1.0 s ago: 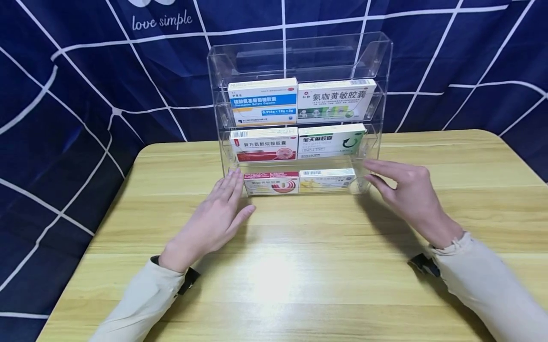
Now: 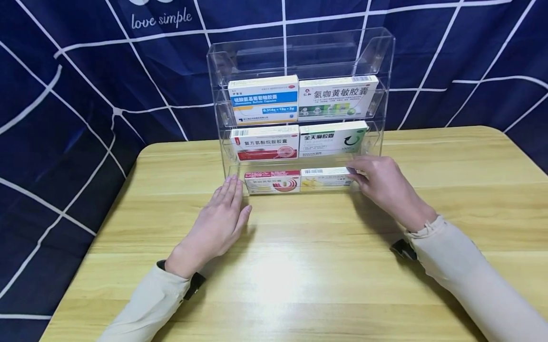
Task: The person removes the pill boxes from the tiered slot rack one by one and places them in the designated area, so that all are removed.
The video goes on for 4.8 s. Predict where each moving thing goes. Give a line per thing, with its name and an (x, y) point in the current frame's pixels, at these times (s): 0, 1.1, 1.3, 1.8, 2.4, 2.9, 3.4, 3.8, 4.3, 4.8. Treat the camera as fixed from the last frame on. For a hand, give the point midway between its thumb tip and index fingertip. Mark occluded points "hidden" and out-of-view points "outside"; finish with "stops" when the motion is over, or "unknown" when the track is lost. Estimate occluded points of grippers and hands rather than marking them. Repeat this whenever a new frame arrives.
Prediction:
yellow and white pill box: (328, 179) (341, 189) (334, 197) (332, 205) (330, 207) (330, 206) (329, 205) (328, 205) (326, 210) (326, 210)
right hand: (357, 172) (377, 178) (369, 186) (362, 195) (357, 200) (353, 218) (361, 217) (346, 213) (322, 180) (308, 177)

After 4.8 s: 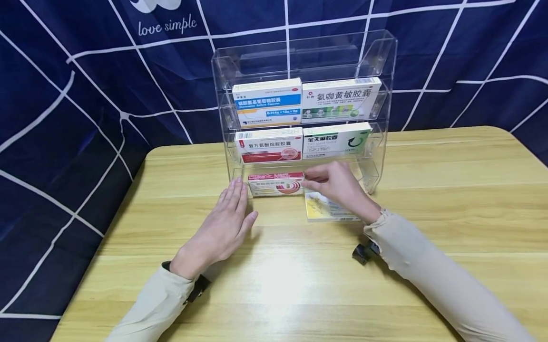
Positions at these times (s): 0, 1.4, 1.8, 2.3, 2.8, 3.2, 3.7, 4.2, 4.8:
white pill box with magenta rings: (276, 184) (285, 183) (281, 200) (278, 205) (279, 206) (278, 209) (274, 214) (275, 211) (278, 208)
right hand: (311, 179) (321, 177) (318, 192) (313, 199) (313, 199) (313, 198) (296, 224) (291, 225) (300, 224)

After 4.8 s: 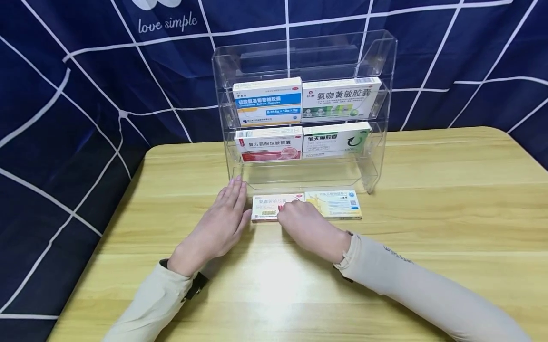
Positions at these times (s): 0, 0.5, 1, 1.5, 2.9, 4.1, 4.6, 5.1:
green and white pill box with circular arrow: (336, 140) (336, 140) (336, 140) (335, 140) (345, 132) (346, 200) (347, 237) (346, 234)
right hand: (299, 222) (308, 197) (370, 126) (370, 126) (389, 117) (388, 183) (382, 220) (380, 221)

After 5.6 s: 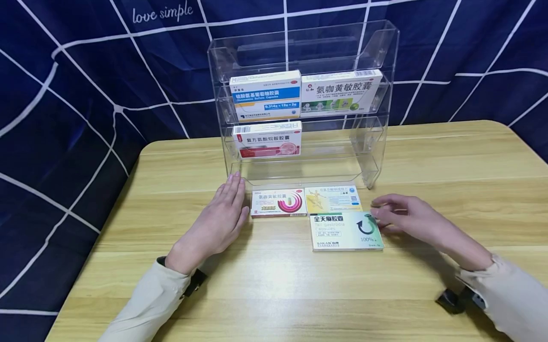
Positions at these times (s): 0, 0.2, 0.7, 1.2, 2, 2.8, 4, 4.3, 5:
red and white pill box: (267, 140) (267, 140) (267, 140) (267, 140) (267, 140) (268, 139) (270, 131) (272, 130) (281, 133)
right hand: (381, 209) (381, 206) (374, 195) (357, 173) (324, 138) (302, 134) (310, 121) (313, 121) (323, 128)

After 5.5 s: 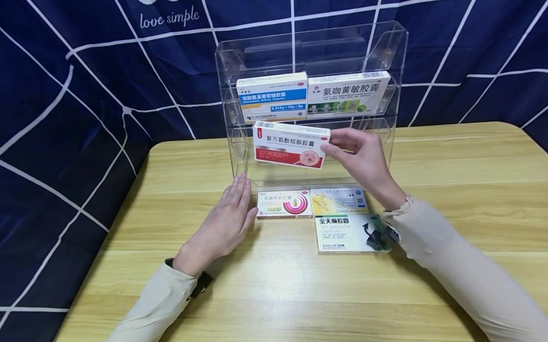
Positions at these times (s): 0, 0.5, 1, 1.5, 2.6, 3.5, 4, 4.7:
red and white pill box: (290, 145) (293, 153) (289, 163) (293, 190) (288, 226) (279, 235) stops
right hand: (335, 140) (336, 147) (332, 156) (333, 182) (327, 213) (320, 217) (305, 245) (298, 255)

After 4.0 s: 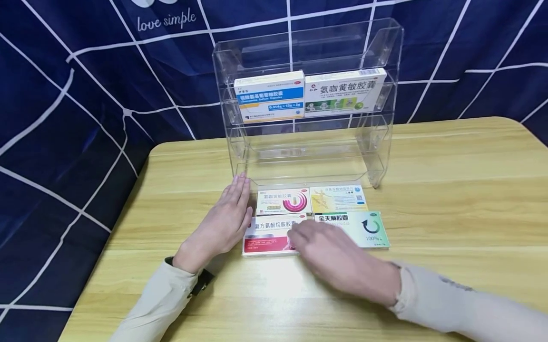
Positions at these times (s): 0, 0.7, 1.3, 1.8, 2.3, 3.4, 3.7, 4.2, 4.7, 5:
right hand: (303, 242) (297, 253) (303, 250) (306, 252) (310, 253) (311, 252) (310, 252) (316, 220) (324, 180) (345, 149)

